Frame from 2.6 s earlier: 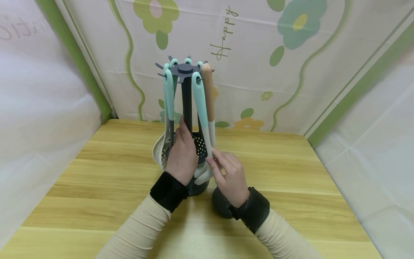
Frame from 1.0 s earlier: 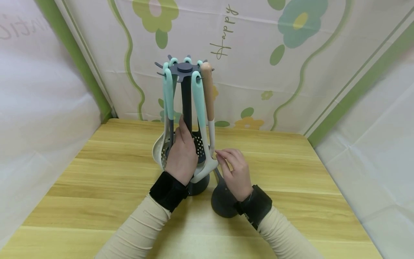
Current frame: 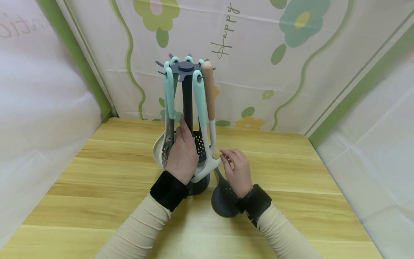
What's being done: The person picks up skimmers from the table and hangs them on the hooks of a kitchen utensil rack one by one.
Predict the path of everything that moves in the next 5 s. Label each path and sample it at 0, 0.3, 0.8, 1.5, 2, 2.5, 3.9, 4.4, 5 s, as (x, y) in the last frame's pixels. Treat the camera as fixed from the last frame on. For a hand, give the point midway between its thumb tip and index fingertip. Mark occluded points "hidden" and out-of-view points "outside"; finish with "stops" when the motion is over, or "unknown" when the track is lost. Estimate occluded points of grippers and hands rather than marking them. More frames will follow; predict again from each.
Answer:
dark gray skimmer with mint handle: (217, 172) (217, 172) (217, 172) (217, 172) (217, 172) (218, 172) (218, 172) (221, 164) (224, 157)
right hand: (221, 154) (220, 157) (219, 160) (216, 166) (217, 169) (217, 173) (219, 182) (223, 173) (226, 170)

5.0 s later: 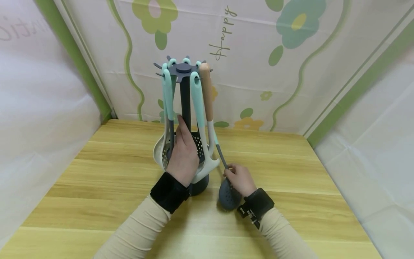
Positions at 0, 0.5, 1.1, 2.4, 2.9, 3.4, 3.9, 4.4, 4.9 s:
dark gray skimmer with mint handle: (222, 158) (222, 156) (225, 154) (235, 155) (237, 155) (241, 151) (242, 144) (242, 141) (241, 139)
right hand: (225, 170) (225, 169) (227, 168) (234, 175) (236, 177) (239, 172) (240, 167) (239, 164) (238, 162)

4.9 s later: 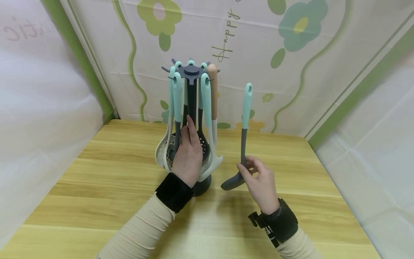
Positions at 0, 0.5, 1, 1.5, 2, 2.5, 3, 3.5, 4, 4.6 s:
dark gray skimmer with mint handle: (244, 140) (242, 140) (237, 140) (233, 140) (230, 140) (223, 141) (215, 143) (212, 144) (210, 143) (207, 142)
left hand: (192, 129) (193, 129) (194, 132) (194, 136) (197, 142) (198, 147) stops
right hand: (240, 163) (238, 165) (233, 166) (229, 168) (227, 168) (222, 168) (216, 171) (214, 172) (212, 172) (209, 170)

